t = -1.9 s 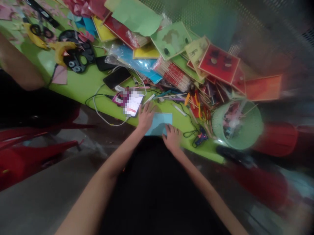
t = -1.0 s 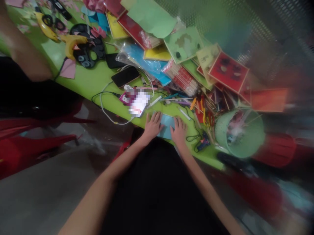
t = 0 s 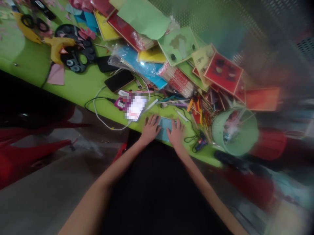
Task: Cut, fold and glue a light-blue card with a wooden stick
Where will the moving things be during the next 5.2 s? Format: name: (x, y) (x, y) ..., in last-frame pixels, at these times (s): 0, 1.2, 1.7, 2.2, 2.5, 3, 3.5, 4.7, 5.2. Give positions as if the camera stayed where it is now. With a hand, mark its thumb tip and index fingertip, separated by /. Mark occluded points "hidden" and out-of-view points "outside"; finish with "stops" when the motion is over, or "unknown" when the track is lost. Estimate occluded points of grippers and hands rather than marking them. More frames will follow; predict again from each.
thin wooden stick: hidden (182, 109) (178, 119) (175, 117) (175, 119) (175, 118) (177, 119) (170, 120) (158, 123)
left hand: (160, 127)/(161, 117) (156, 141)/(154, 134) (158, 127)/(162, 121) (157, 126)/(160, 119) (160, 122)/(164, 115) (164, 121)/(167, 114) (165, 121)/(167, 113) (178, 125)/(178, 126) (165, 122)/(166, 124)
right hand: (168, 128)/(172, 119) (182, 112)/(180, 111) (183, 124)/(181, 123) (181, 122)/(179, 121) (180, 122)/(178, 121) (181, 122)/(178, 120) (185, 125)/(183, 124) (181, 125)/(180, 126) (191, 106)/(191, 105)

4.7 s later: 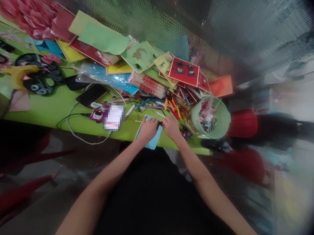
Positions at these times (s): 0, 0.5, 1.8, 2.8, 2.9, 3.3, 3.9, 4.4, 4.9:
thin wooden stick: (150, 121) (139, 126) (154, 120) (159, 119) (159, 119) (160, 120) (159, 120) (159, 121) (161, 119)
yellow-handled cutting pliers: (170, 104) (169, 102) (165, 119) (164, 123) (164, 124) (164, 124) (165, 124) (165, 124) (165, 120)
left hand: (158, 124)/(159, 125) (145, 124)/(147, 126) (156, 119)/(157, 122) (157, 120)/(158, 124) (157, 121)/(158, 124) (157, 121)/(158, 124) (157, 123)/(157, 126) (157, 124)/(157, 128) (159, 119)/(159, 123)
right hand: (161, 123)/(161, 124) (166, 104)/(167, 104) (165, 123)/(160, 118) (160, 130)/(159, 122) (160, 130)/(159, 122) (160, 129)/(159, 124) (160, 130)/(159, 125) (160, 130)/(160, 126) (163, 126)/(163, 125)

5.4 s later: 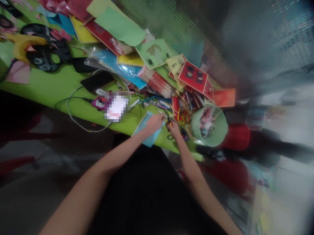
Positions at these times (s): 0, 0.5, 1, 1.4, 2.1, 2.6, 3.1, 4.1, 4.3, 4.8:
thin wooden stick: (164, 119) (164, 120) (165, 119) (163, 116) (155, 114) (156, 123) (153, 116) (154, 115) stops
yellow-handled cutting pliers: (169, 121) (170, 121) (171, 120) (176, 111) (174, 105) (176, 110) stops
left hand: (163, 118)/(164, 121) (165, 119)/(165, 122) (166, 117)/(166, 120) (163, 116)/(164, 118) (152, 117)/(158, 112) (151, 123)/(156, 117) (142, 117)/(145, 114) (145, 115)/(149, 113) stops
right hand: (166, 125)/(167, 125) (167, 126)/(167, 125) (169, 125)/(169, 124) (172, 116)/(175, 114) (172, 108)/(172, 105) (159, 125)/(157, 126) (161, 122)/(158, 121) (161, 119)/(159, 120) (161, 119)/(159, 120) (165, 121)/(163, 119)

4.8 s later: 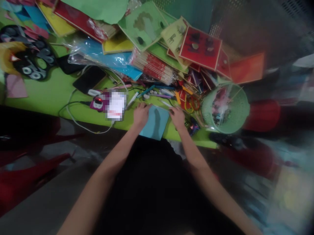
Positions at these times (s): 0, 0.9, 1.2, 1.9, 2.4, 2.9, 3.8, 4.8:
thin wooden stick: (160, 108) (160, 108) (160, 108) (166, 107) (163, 107) (165, 104) stops
left hand: (147, 109)/(152, 105) (145, 109)/(149, 103) (146, 110)/(150, 104) (143, 108)/(143, 102) (147, 111)/(145, 104) (145, 111)/(146, 105) (133, 135)/(132, 135) (136, 118)/(139, 118)

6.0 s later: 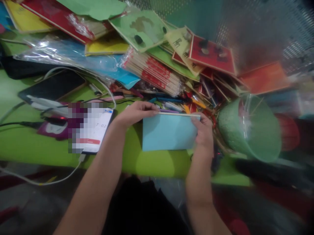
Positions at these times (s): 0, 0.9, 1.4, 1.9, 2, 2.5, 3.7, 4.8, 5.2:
light-blue card: (170, 132) (167, 140) (165, 140) (167, 137) (166, 137) (164, 137) stops
thin wooden stick: (177, 114) (176, 119) (174, 120) (173, 118) (173, 118) (172, 119) (172, 119) (174, 118) (172, 120)
left hand: (159, 114)/(158, 114) (162, 122)/(162, 122) (162, 122)/(163, 123) (162, 115)/(161, 119) (162, 118)/(161, 120) (161, 119)/(160, 120) (161, 118)/(159, 120) (160, 117)/(159, 118) (162, 119)/(161, 119)
right hand: (190, 117)/(191, 118) (185, 119)/(186, 120) (182, 120)/(185, 122) (184, 117)/(187, 121) (184, 118)/(187, 121) (183, 119)/(185, 122) (182, 119)/(183, 120) (187, 118)/(189, 121) (182, 121)/(183, 123)

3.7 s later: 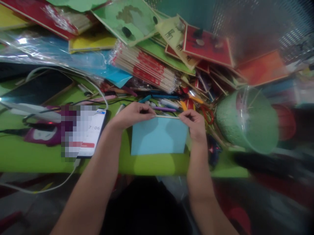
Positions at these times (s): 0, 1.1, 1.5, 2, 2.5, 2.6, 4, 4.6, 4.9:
light-blue card: (159, 136) (161, 134) (160, 136) (164, 132) (166, 131) (166, 130) (159, 136) stops
left hand: (156, 117)/(155, 118) (156, 115)/(155, 116) (158, 117)/(158, 117) (153, 111)/(150, 116) (152, 106)/(150, 111) (152, 105)/(149, 111) (156, 115)/(155, 116) stops
right hand: (179, 115)/(180, 117) (184, 115)/(186, 117) (179, 118)/(180, 120) (185, 116)/(186, 119) (187, 116)/(189, 118) (188, 115)/(189, 118) (178, 117)/(181, 121) (182, 114)/(184, 118) (177, 118)/(180, 120)

